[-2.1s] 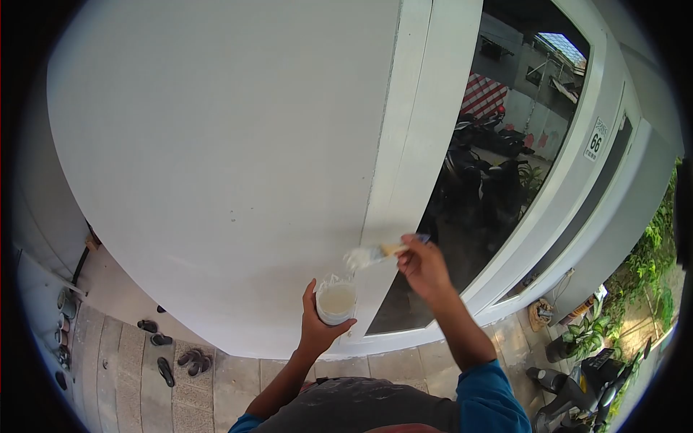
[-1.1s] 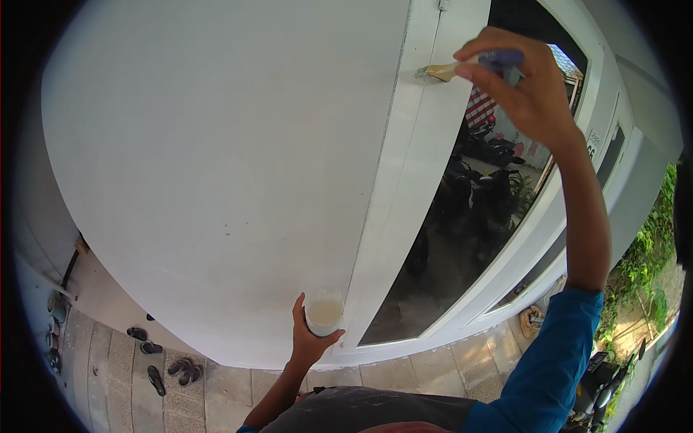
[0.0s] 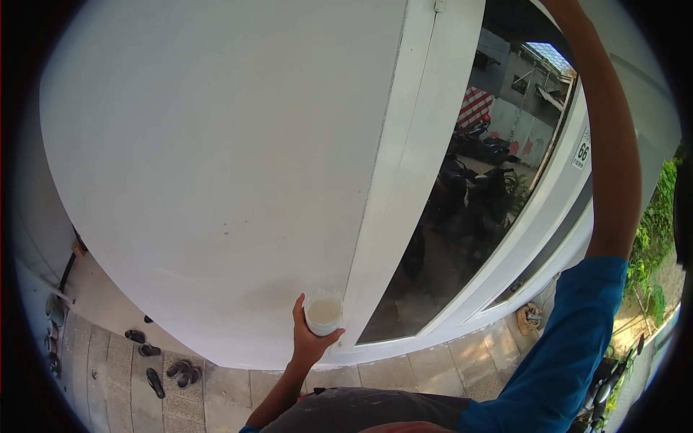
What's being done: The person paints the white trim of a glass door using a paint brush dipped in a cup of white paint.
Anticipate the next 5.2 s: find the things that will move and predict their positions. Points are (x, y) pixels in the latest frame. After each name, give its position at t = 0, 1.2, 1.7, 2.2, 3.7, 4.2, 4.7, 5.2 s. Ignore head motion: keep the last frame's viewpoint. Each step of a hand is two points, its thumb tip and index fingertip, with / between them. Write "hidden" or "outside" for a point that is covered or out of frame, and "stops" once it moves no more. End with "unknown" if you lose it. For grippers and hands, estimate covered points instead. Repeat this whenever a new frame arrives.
paint brush with purple-tipped handle: hidden (443, 35) outside hidden hidden (442, 10) (434, 120) hidden
right hand: outside (448, 28)/(446, 24) (448, 4)/outside unknown

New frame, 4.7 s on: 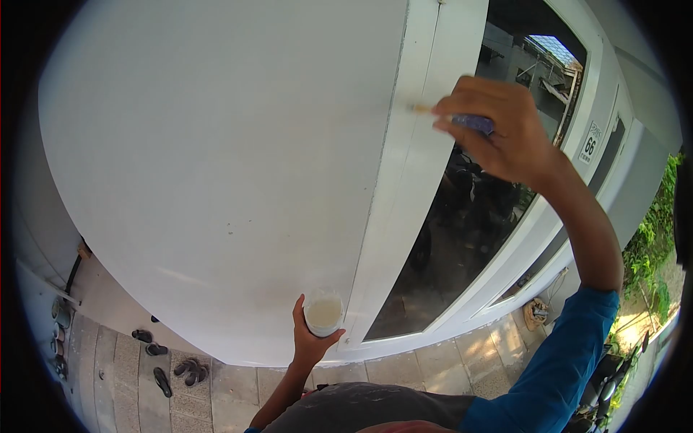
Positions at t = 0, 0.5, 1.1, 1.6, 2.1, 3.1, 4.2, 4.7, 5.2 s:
plastic cup of white paint: (323, 314) (322, 315) (322, 314) (322, 313) (333, 320) (356, 335) (352, 337) (319, 344) (270, 337)
paint brush with purple-tipped handle: (442, 114) hidden hidden outside (462, 88) (410, 314) (371, 317) (327, 339) (267, 337)
right hand: (442, 110)/(440, 99) outside unknown

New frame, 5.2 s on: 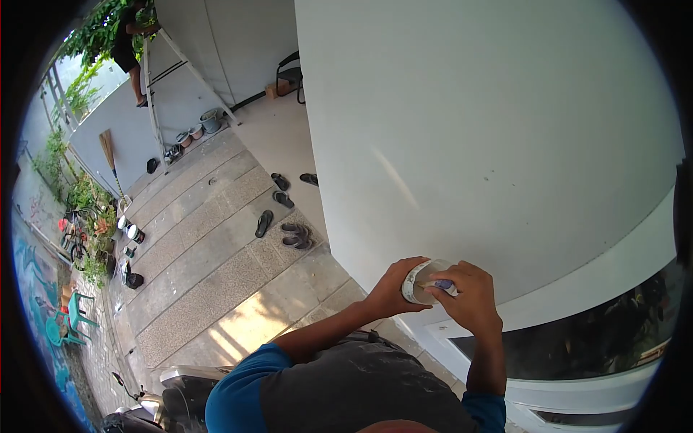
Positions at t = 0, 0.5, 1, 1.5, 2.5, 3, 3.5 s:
plastic cup of white paint: (427, 281) (396, 253) (394, 244) (378, 239) (361, 250) (414, 273) (464, 317)
paint brush with purple-tipped handle: (435, 284) (430, 241) (410, 242) (390, 233) (377, 242) (459, 267) (549, 319)
left hand: (427, 308)/(425, 259) (399, 276)/(392, 229) (401, 269)/(393, 224) (384, 262)/(373, 219) (369, 273)/(351, 231) (421, 300)/(409, 253) (465, 345)/(467, 298)
right hand: (430, 291)/(437, 278) (434, 237)/(444, 232) (407, 242)/(415, 235) (384, 232)/(393, 226) (377, 240)/(384, 236) (484, 261)/(483, 262) (577, 321)/(569, 315)

